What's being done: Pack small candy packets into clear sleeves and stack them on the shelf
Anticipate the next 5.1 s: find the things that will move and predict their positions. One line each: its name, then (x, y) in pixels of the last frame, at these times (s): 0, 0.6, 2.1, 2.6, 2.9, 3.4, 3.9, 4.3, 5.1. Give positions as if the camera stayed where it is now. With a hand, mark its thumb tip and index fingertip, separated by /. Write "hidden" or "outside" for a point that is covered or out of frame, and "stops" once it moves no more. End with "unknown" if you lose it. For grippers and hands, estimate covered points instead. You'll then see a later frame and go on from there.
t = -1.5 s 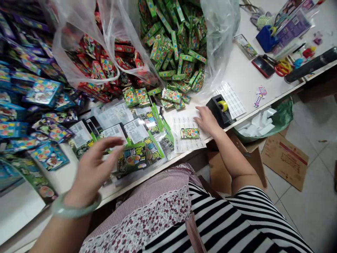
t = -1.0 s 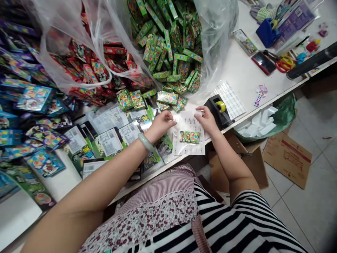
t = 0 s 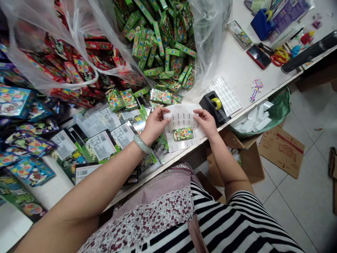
white label sheet: (182, 126) (182, 128) (182, 129) (183, 130) (182, 130) (177, 126) (177, 125) (176, 125) (171, 125)
left hand: (171, 121)/(169, 113) (171, 121)/(170, 113) (171, 121)/(170, 120) (173, 120)/(170, 121) (174, 119)/(170, 122) (173, 119)/(168, 117) (174, 120)/(170, 117) (172, 118)/(169, 118) (168, 117)/(167, 115)
right hand: (193, 117)/(193, 112) (194, 118)/(194, 116) (188, 119)/(190, 116) (183, 120)/(186, 118) (181, 118)/(185, 118) (183, 112)/(185, 112) (181, 114)/(182, 111) (178, 114)/(178, 115) (174, 112)/(171, 113)

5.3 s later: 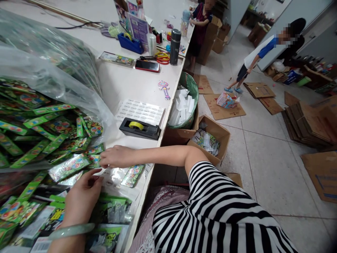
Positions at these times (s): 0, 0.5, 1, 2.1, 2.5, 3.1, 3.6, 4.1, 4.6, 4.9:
white label sheet: (118, 178) (125, 172) (120, 177) (121, 176) (121, 175) (121, 174) (110, 185) stops
green foil candy packets: (69, 168) (69, 168) (69, 168) (69, 168) (69, 168) (69, 168) (67, 171) outside outside outside
left hand: (102, 176)/(102, 174) (102, 180)/(106, 173) (103, 180)/(105, 169) (107, 176)/(111, 175) (106, 176)/(110, 174) (96, 181)/(91, 174) outside outside outside outside
right hand: (108, 165)/(104, 167) (114, 165)/(112, 164) (114, 166)/(113, 165) (118, 164)/(110, 161) (121, 159)/(113, 156) (129, 150)/(125, 150) (86, 168)/(74, 165) (38, 252)/(36, 244) outside outside

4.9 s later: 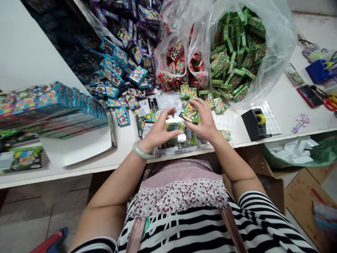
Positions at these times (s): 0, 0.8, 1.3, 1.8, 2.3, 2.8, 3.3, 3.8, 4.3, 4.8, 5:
green foil candy packets: (189, 112) (183, 126) (183, 133) hidden hidden hidden hidden hidden hidden hidden hidden
green and black printed sleeve: (172, 134) (159, 133) (164, 135) (163, 131) (155, 129) (150, 131) (147, 129) (151, 131) (161, 136) (161, 133) (157, 134)
red candy packet: hidden hidden hidden hidden hidden (173, 74) (187, 114) (191, 121) (174, 127) (163, 129) hidden
left hand: (182, 133)/(176, 114) (161, 147)/(156, 118) (162, 148)/(160, 121) (164, 142)/(156, 116) (154, 138)/(139, 111) (147, 137)/(130, 110) (149, 139)/(133, 113) (154, 144)/(143, 119) (160, 147)/(151, 120) (160, 146)/(147, 120) (157, 147)/(141, 121)
right hand: (186, 123)/(189, 101) (184, 137)/(174, 122) (189, 140)/(176, 131) (174, 138)/(168, 121) (171, 80)/(167, 74) (174, 79)/(169, 66) (178, 103)/(177, 98) (197, 128)/(185, 114) (181, 135)/(164, 120) (166, 130)/(157, 120) (156, 109)/(151, 105)

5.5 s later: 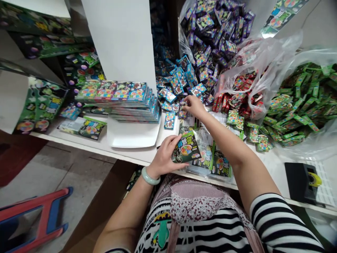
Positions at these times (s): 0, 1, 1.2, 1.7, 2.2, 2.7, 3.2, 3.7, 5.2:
green and black printed sleeve: (186, 148) (188, 144) (195, 148) (196, 148) (190, 144) (185, 142) (190, 146) (197, 150) (208, 167)
purple candy packet: (184, 104) (222, 139) (225, 145) (214, 149) hidden hidden hidden hidden hidden
blue candy packet: (199, 90) (199, 90) (199, 90) (199, 90) (196, 91) (213, 107) (219, 143) (221, 148) hidden
left hand: (188, 165)/(181, 134) (191, 159)/(187, 133) (193, 162)/(193, 135) (196, 162)/(196, 135) (192, 159)/(188, 132) (187, 154)/(182, 129) (191, 159)/(190, 134) (195, 164)/(198, 137) (202, 164)/(199, 149)
right hand: (184, 109)/(183, 102) (218, 145)/(219, 131) (219, 153)/(217, 136) (211, 157)/(209, 140) (193, 99)/(197, 88) (219, 107)/(220, 102) (221, 157)/(219, 138) (221, 160)/(218, 140) (220, 155)/(220, 148)

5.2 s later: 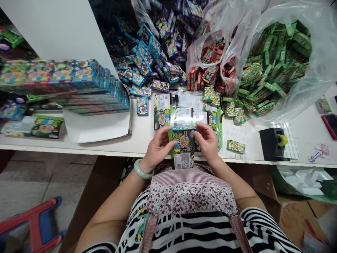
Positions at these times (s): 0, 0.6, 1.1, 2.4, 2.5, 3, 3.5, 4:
green and black printed sleeve: (183, 145) (185, 146) (183, 145) (189, 144) (192, 146) (186, 146) (186, 146) (182, 148)
left hand: (177, 143)/(173, 129) (180, 130)/(178, 128) (178, 133)/(178, 133) (183, 129)/(181, 127) (185, 130)/(183, 129) (184, 128)/(182, 129) (189, 129)/(182, 128) (177, 149)/(177, 140)
right hand: (195, 132)/(195, 125) (193, 131)/(195, 129) (189, 133)/(192, 132) (250, 139)/(249, 140) (231, 136)/(231, 138) (188, 125)/(190, 127) (188, 125)/(189, 126) (183, 131)/(186, 131)

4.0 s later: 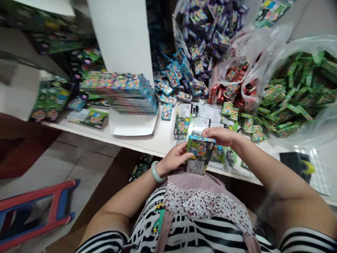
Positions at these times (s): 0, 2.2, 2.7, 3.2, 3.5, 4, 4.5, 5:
green and black printed sleeve: hidden (200, 107) (192, 116) (191, 131) (197, 141) (199, 147) stops
right hand: (202, 138)/(204, 139) (198, 114)/(199, 111) (209, 109)/(210, 99) (198, 134)/(202, 133) (206, 134)/(210, 122) (209, 130)/(210, 127) (205, 131)/(208, 133) (216, 138)/(213, 133)

